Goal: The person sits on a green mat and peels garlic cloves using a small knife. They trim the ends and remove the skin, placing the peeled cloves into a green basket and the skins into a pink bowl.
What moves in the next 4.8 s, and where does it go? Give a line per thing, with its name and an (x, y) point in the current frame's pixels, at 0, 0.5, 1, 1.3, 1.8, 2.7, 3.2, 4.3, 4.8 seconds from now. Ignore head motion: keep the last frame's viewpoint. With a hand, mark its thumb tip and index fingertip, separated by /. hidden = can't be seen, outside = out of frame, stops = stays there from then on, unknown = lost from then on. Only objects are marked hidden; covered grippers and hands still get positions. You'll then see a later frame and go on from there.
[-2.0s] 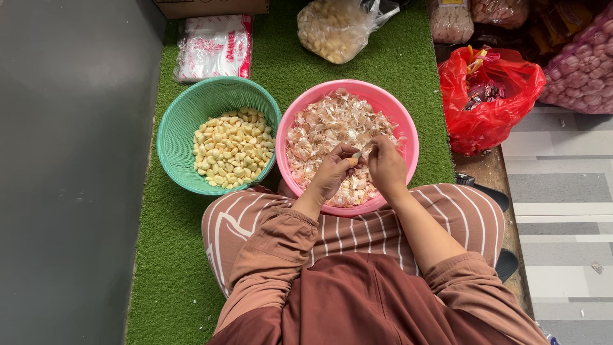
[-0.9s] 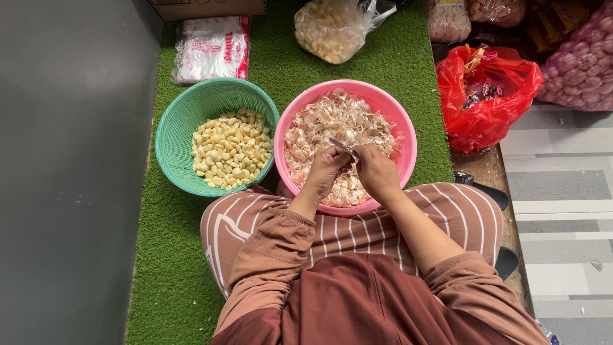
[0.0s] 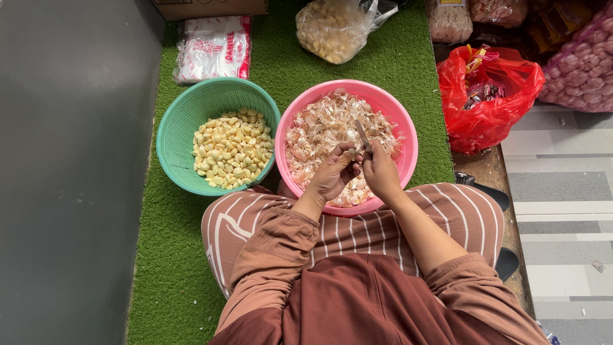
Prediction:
small knife: (365, 140) (363, 147) (349, 151) (360, 149) (349, 151) (355, 152) (353, 153) (352, 152) (359, 147)
garlic clove: (356, 155) (347, 152) stops
right hand: (366, 156)/(367, 148) (363, 163)/(360, 140) (359, 163)/(357, 151) (367, 159)/(366, 143) (362, 168)/(358, 148) stops

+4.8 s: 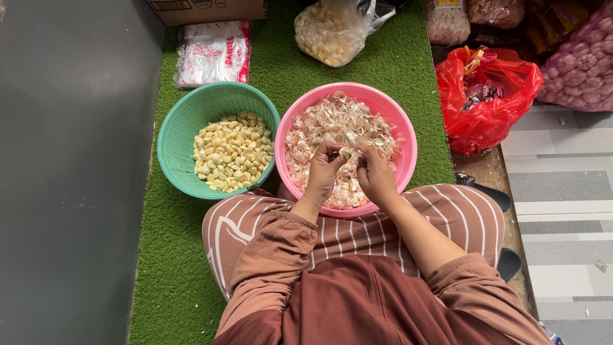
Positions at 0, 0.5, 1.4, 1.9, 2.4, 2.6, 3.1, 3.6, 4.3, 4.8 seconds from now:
small knife: (357, 148) (356, 147) (368, 139) (353, 153) (350, 147) (370, 142) (349, 153) (344, 156) (353, 149) (359, 145)
left hand: (346, 155)/(341, 150) (349, 155)/(346, 148) (344, 152)/(345, 143) (342, 154)/(340, 146) (351, 156)/(351, 147) (350, 157)/(350, 144) (349, 158)/(341, 152) (349, 160)/(345, 152) (349, 157)/(346, 151) (334, 147)/(339, 142)
right hand: (361, 164)/(359, 147) (361, 159)/(361, 147) (375, 157)/(370, 138) (357, 165)/(354, 145) (363, 156)/(361, 150) (374, 152)/(372, 135) (360, 168)/(353, 146) (359, 166)/(352, 149) (358, 163)/(357, 153) (362, 161)/(360, 149)

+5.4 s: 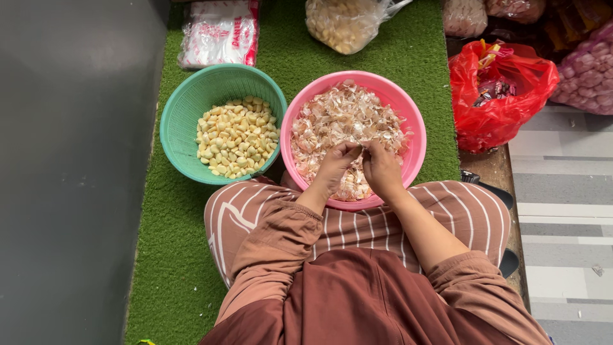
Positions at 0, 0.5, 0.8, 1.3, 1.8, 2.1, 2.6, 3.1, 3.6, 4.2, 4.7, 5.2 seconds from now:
small knife: (363, 145) (367, 134) (364, 135) (366, 135) (369, 134) (370, 130) (361, 140) (357, 142) (356, 138) (367, 146) (375, 143) (365, 137)
partial garlic bulb: hidden hidden hidden hidden (353, 142) (356, 142) (350, 137) (347, 139) (350, 144) (347, 145) (316, 136) (324, 138)
left hand: (358, 150)/(360, 148) (262, 119)/(266, 122) (295, 126)/(282, 117) (332, 165)/(338, 154) (349, 148)/(350, 133) (349, 148)/(352, 134) (350, 144)/(346, 130) (349, 142)/(348, 141) (356, 150)/(353, 145) (349, 149)/(351, 140) (321, 138)/(305, 126) (356, 147)/(360, 137)
right hand: (365, 155)/(365, 145) (368, 147)/(369, 142) (364, 150)/(363, 144) (362, 148)/(365, 141) (359, 150)/(362, 136) (363, 145)/(361, 140) (367, 154)/(365, 132) (361, 160)/(357, 134) (358, 162)/(355, 133) (360, 152)/(357, 143) stops

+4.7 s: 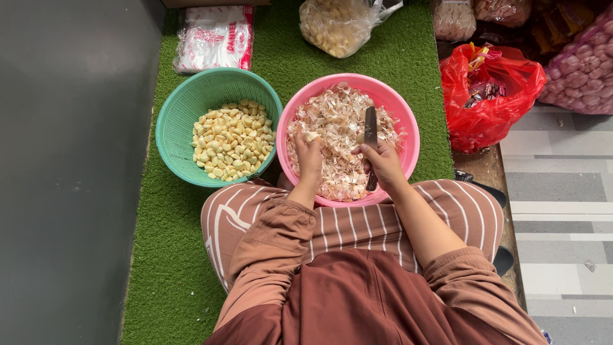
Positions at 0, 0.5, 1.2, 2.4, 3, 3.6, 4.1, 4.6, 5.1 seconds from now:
small knife: (371, 144) (361, 139) (373, 137) (352, 146) (359, 144) (365, 140) (362, 144) (362, 140) (362, 145)
left hand: (318, 140)/(302, 128) (353, 149)/(356, 138) (344, 145)/(345, 141) (348, 148)/(349, 150) (353, 150)/(352, 157) (355, 154)/(356, 150) (348, 147)/(349, 144) (351, 148)/(350, 147) (350, 147)/(352, 135)
right hand: (363, 146)/(358, 143) (357, 150)/(355, 146) (359, 147)/(360, 146) (362, 162)/(356, 140) (360, 153)/(362, 145) (367, 151)/(365, 150) (363, 158)/(360, 145) stops

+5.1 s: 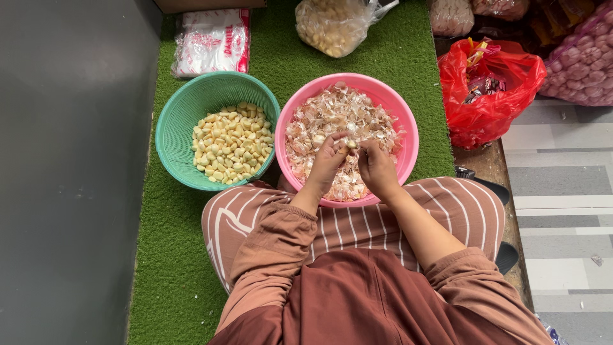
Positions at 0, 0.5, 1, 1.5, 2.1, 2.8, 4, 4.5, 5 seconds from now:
small knife: (359, 145) (385, 137) (366, 143) (348, 144) (355, 140) (362, 143) (358, 145) (374, 144) (348, 148)
left hand: (347, 146)/(349, 135) (356, 156)/(359, 145) (349, 150)/(348, 140) (353, 152)/(350, 147) (354, 148)/(354, 147) (348, 156)/(350, 152) (352, 152)/(349, 144) (346, 146)/(349, 134) (347, 154)/(350, 139)
right hand: (360, 154)/(363, 146) (379, 137)/(382, 130) (362, 156)/(362, 135) (359, 161)/(357, 144) (361, 157)/(361, 142) (365, 156)/(365, 141) (362, 157)/(361, 143) (370, 147)/(371, 145) (360, 159)/(357, 141)

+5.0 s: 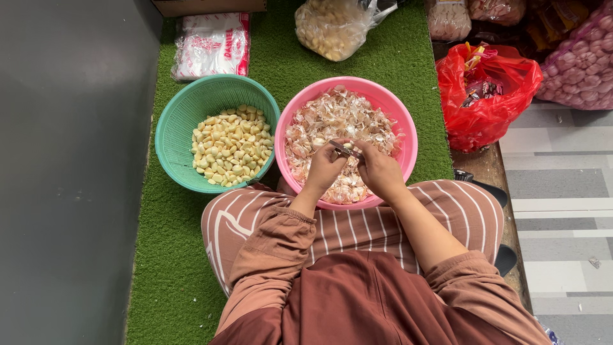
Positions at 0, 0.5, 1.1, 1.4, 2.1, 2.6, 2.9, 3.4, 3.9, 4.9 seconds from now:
small knife: (349, 150) (361, 145) (358, 147) (355, 150) (359, 142) (357, 141) (366, 139) (380, 134) (372, 138) (360, 142)
garlic clove: hidden hidden hidden hidden hidden hidden hidden hidden (317, 136) (354, 153)
left hand: (347, 156)/(350, 141) (347, 155)/(349, 142) (347, 154)/(349, 145) (345, 156)/(348, 144) (351, 151)/(354, 143) (348, 151)/(350, 142) (333, 141)/(337, 138) (241, 126)/(231, 125) (317, 136)/(317, 121) (355, 155)/(353, 153)
right hand: (360, 161)/(358, 143) (362, 160)/(361, 142) (360, 158)/(360, 146) (362, 165)/(359, 145) (364, 157)/(362, 147) (361, 159)/(359, 152) (363, 154)/(360, 146) (368, 145)/(365, 147) (365, 147)/(364, 155) (362, 155)/(363, 149)

